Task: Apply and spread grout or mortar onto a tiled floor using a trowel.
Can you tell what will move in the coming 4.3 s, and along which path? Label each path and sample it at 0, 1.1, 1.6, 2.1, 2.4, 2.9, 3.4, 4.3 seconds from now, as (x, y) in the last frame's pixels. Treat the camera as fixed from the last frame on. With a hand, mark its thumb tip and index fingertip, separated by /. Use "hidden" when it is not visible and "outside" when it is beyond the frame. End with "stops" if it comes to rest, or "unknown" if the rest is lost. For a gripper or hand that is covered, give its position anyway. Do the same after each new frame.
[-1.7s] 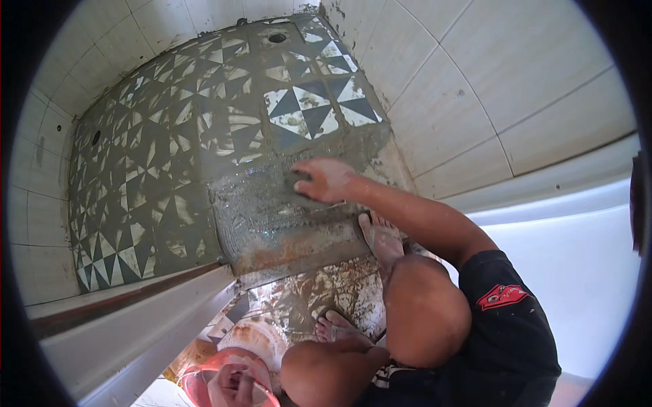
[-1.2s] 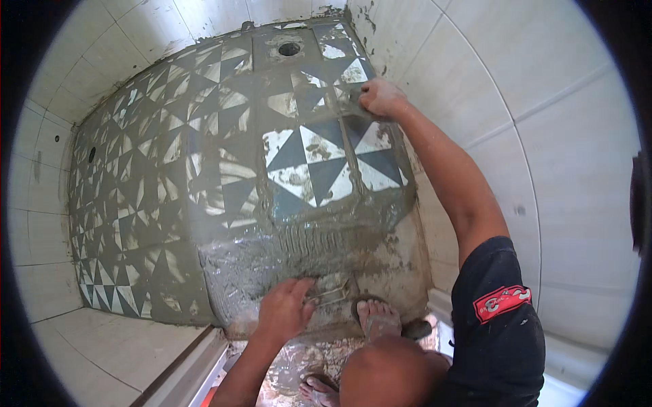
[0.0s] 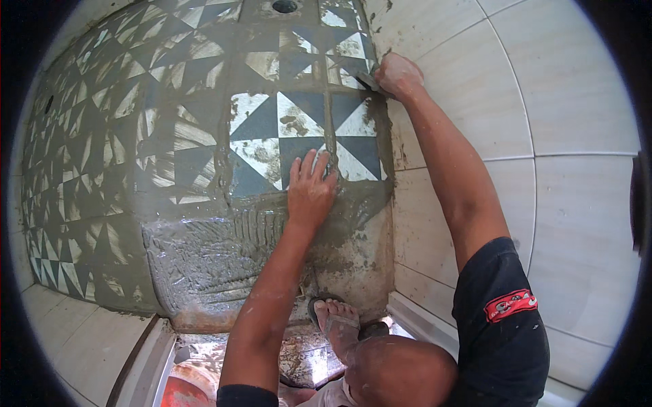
grey rectangular grout float: (373, 83) (391, 194) (374, 107) (377, 217) (374, 167) (333, 46) (334, 97) (366, 188)
left hand: (332, 184)/(335, 173) (338, 183)/(337, 176) (337, 186)/(337, 179) (335, 186)/(337, 175) (330, 191)/(332, 180) (336, 191)/(338, 182) (337, 190)/(335, 184) (300, 207)/(293, 179)
right hand: (380, 77)/(387, 73) (401, 179)/(405, 179) (380, 100)/(386, 100) (378, 203)/(384, 201) (380, 158)/(384, 152) (339, 29)/(346, 29) (338, 85)/(342, 81) (371, 169)/(375, 166)

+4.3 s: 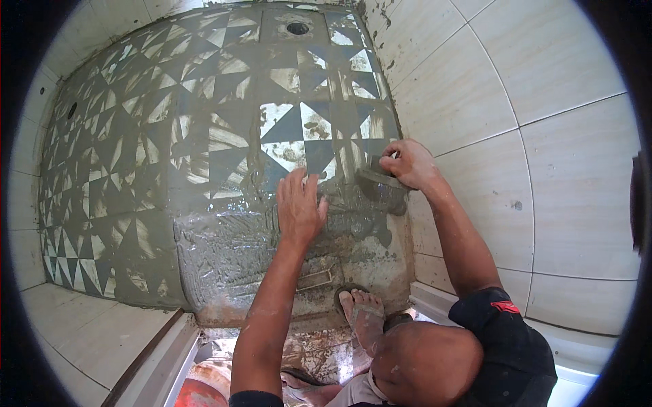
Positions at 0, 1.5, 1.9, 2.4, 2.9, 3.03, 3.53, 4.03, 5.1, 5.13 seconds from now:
grey rectangular grout float: (381, 180) (388, 110) (377, 93) (303, 95) (356, 96) (347, 95) (279, 108) (272, 168) (264, 237) (261, 235)
left hand: (323, 201)/(316, 175) (355, 185)/(355, 181) (355, 187)/(356, 182) (355, 187)/(357, 178) (317, 201)/(317, 181) (309, 200)/(311, 183) (309, 195)/(307, 181) (310, 198)/(307, 184) (292, 294)/(283, 288) (290, 296)/(281, 290)
right hand: (384, 162)/(387, 161) (382, 98)/(390, 100) (375, 79)/(387, 82) (303, 79)/(318, 83) (368, 97)/(367, 91) (358, 94)/(358, 89) (290, 98)/(284, 93) (277, 150)/(263, 146) (280, 230)/(263, 218) (278, 229)/(261, 217)

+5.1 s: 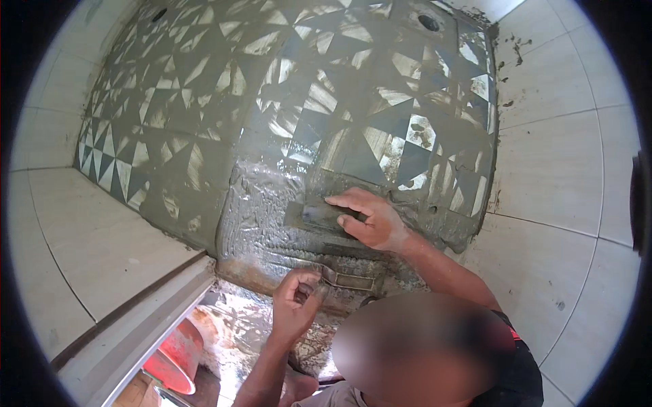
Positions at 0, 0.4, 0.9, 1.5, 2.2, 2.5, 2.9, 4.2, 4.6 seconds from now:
grey rectangular grout float: (325, 218) (393, 96) (328, 145) (300, 227) (268, 262) (218, 303) (227, 291) (406, 311) (401, 299)
left hand: (325, 289)/(319, 279) (314, 299)/(307, 287) (312, 295)/(305, 283) (284, 326)/(279, 309) (264, 343)/(258, 323) (268, 341)/(267, 320) (275, 347)/(279, 327) (284, 315)/(286, 293) (270, 325)/(271, 303)
right hand: (345, 219)/(332, 199) (404, 95)/(400, 86) (345, 146)/(340, 133) (331, 224)/(323, 200) (309, 233)/(304, 212) (264, 272)/(255, 248) (257, 274)/(256, 251) (425, 292)/(436, 280) (406, 288)/(422, 276)

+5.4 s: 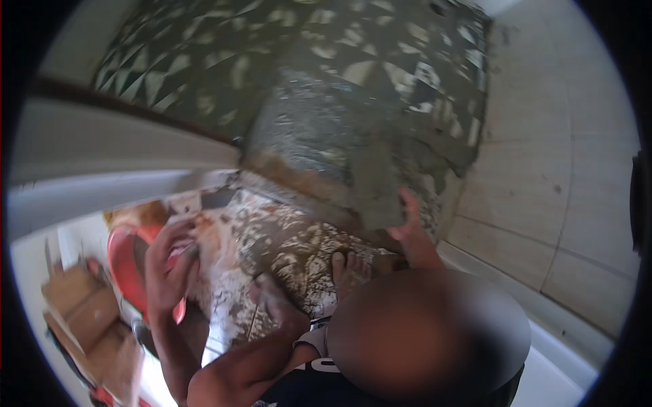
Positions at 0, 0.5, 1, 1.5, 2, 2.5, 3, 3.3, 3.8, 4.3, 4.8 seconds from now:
grey rectangular grout float: (375, 188) (295, 229) (284, 235) (293, 237) stops
notched metal trowel: (361, 170) (361, 170) (361, 170) (361, 170) (349, 172) (427, 171) (467, 191) (456, 188) (440, 181) (430, 172) (409, 167)
left hand: (199, 244)/(197, 220) (204, 234)/(197, 209) (212, 239)/(206, 213) (226, 236)/(220, 205) (236, 240)/(232, 210) (233, 240)/(229, 214) (235, 238)/(233, 211) (234, 240)/(232, 213) (239, 238)/(236, 211) (246, 244)/(243, 216) (250, 246)/(245, 218)
right hand: (404, 199)/(393, 187) (319, 219)/(309, 215) (311, 219)/(297, 227) (344, 225)/(331, 235) (361, 186)/(374, 174) (411, 202)/(427, 201) (442, 200)/(456, 203) (432, 203)/(446, 201) (420, 208)/(433, 202) (413, 195)/(423, 189) (399, 196)/(409, 186)

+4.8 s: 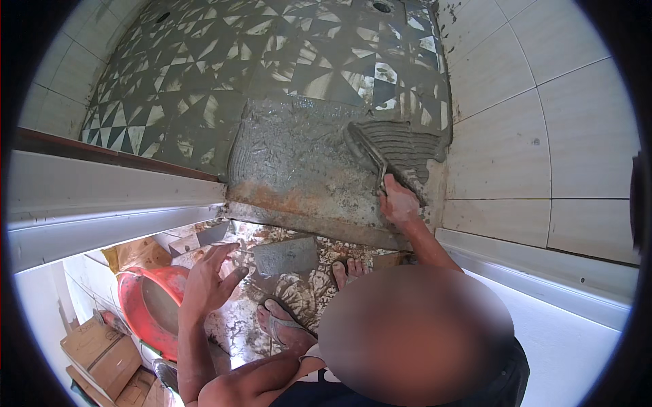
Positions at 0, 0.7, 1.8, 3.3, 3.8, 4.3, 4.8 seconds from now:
notched metal trowel: (382, 163) (383, 155) (332, 116) (326, 147) (387, 152) (300, 153) (298, 173)
left hand: (245, 272)/(235, 247) (241, 274)/(232, 249) (231, 290)/(220, 266) (227, 296)/(214, 275) (229, 286)/(219, 261) (232, 285)/(221, 260) (231, 292)/(221, 267)
right hand: (381, 194)/(388, 181) (373, 178)/(386, 179) (329, 139)/(339, 132) (328, 172)/(341, 169) (375, 173)/(387, 174) (299, 179)/(312, 172) (316, 193)/(324, 184)

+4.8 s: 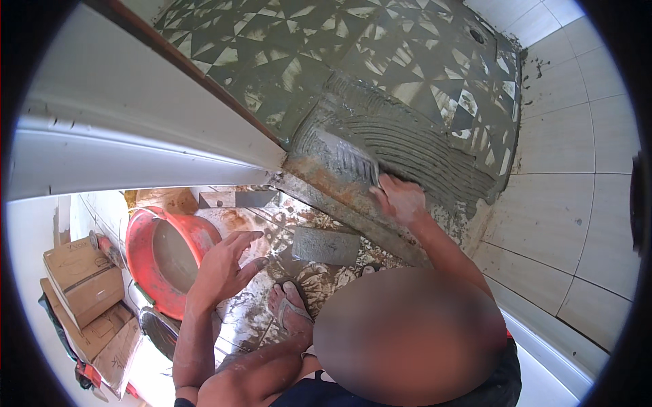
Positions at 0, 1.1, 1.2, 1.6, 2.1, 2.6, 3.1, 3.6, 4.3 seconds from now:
notched metal trowel: (362, 166) (491, 216) (489, 212) (461, 192) (466, 196) (469, 195) (433, 172) (441, 177) (396, 152)
left hand: (262, 265)/(259, 236) (264, 249)/(261, 219) (266, 249)/(263, 219) (269, 247)/(269, 217) (271, 252)/(269, 224) (274, 252)/(272, 223) (287, 247)/(286, 218) (278, 255)/(275, 226) (273, 258)/(271, 230)
right hand: (374, 192)/(384, 186) (472, 218)/(478, 225) (470, 216)/(477, 223) (447, 212)/(455, 214) (455, 202)/(457, 207) (458, 203)/(467, 208) (426, 188)/(432, 193) (434, 183)/(434, 196) (395, 173)/(405, 173)

